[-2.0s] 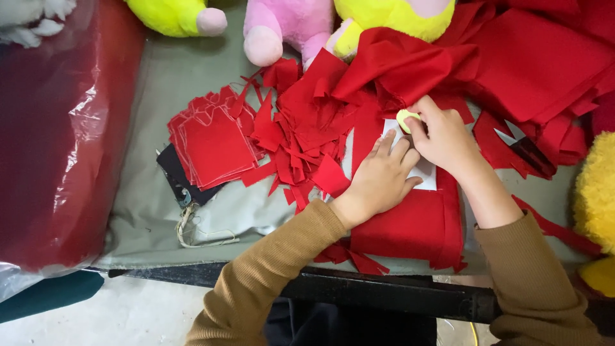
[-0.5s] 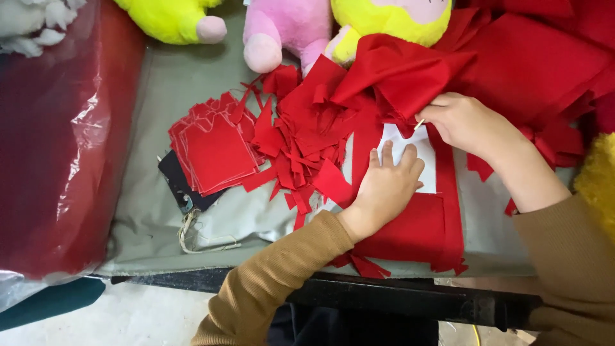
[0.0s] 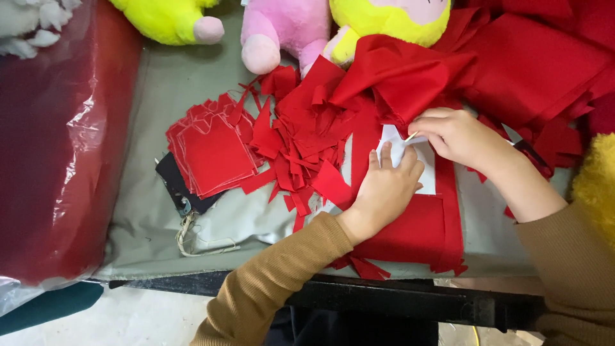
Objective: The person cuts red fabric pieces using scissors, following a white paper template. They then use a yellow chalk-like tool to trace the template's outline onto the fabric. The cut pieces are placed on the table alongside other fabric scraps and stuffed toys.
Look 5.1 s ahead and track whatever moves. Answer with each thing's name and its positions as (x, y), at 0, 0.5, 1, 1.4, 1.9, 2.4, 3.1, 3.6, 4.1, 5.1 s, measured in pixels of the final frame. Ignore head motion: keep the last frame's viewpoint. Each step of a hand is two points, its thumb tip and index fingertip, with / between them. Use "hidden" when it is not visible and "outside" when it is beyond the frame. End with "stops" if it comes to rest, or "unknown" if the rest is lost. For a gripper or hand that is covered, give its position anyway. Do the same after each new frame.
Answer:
yellow tailor's chalk: (411, 136) (405, 134) (407, 124) (387, 124) (383, 124) (377, 147) (383, 129) (379, 143) (376, 172) (378, 168)
left hand: (418, 184)/(411, 160) (420, 181)/(411, 162) (419, 183)/(414, 163) (414, 167)/(416, 160) (433, 190)/(417, 159) (431, 190)/(422, 157) (433, 191)/(420, 158) (435, 190)/(425, 154) (430, 189)/(416, 166) (428, 188)/(412, 161)
right hand: (426, 130)/(411, 133) (409, 130)/(404, 134) (409, 120)/(404, 122) (392, 119)/(386, 118) (395, 112)/(387, 122) (393, 136)/(388, 143) (399, 123)/(394, 124) (390, 134)/(391, 143) (380, 168)/(385, 173) (396, 158)/(377, 181)

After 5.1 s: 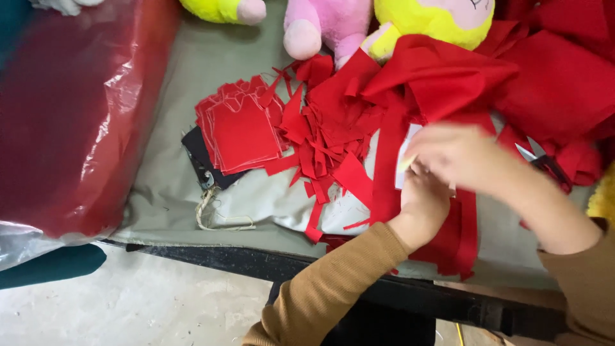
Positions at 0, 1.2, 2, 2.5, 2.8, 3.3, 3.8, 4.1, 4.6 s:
white paper template: (426, 160) (376, 156) stops
yellow tailor's chalk: (406, 162) (459, 162) (450, 164) (443, 163) (439, 165) (416, 160) (409, 153) (407, 153) (404, 169)
left hand: (444, 191)/(432, 164) (389, 182)/(390, 148) (389, 176)/(395, 145) (388, 176)/(395, 147) (387, 176)/(394, 147) (387, 178)/(391, 148) stops
right hand: (426, 155)/(404, 176) (462, 166)/(461, 145) (450, 169)/(449, 148) (443, 169)/(444, 146) (439, 169)/(439, 148) (414, 165)/(417, 149) (405, 155)/(408, 144) (406, 156)/(407, 147) (401, 173)/(403, 163)

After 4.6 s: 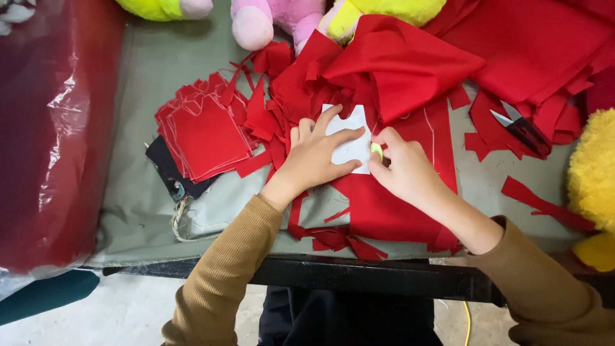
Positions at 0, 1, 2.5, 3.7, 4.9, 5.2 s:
white paper template: (346, 140) (345, 140) (345, 140) (328, 134) (337, 139) (355, 155)
yellow tailor's chalk: (377, 152) (431, 136) (375, 165) (505, 108) (479, 142) (484, 139)
left hand: (359, 164)/(360, 135) (357, 163)/(363, 134) (359, 164)/(358, 136) (340, 157)/(344, 126) (343, 184)/(343, 103) (364, 204)/(366, 112)
right hand: (373, 156)/(375, 146) (432, 139)/(432, 125) (372, 169)/(377, 162) (507, 117)/(516, 96) (487, 142)/(475, 132) (493, 141)/(481, 129)

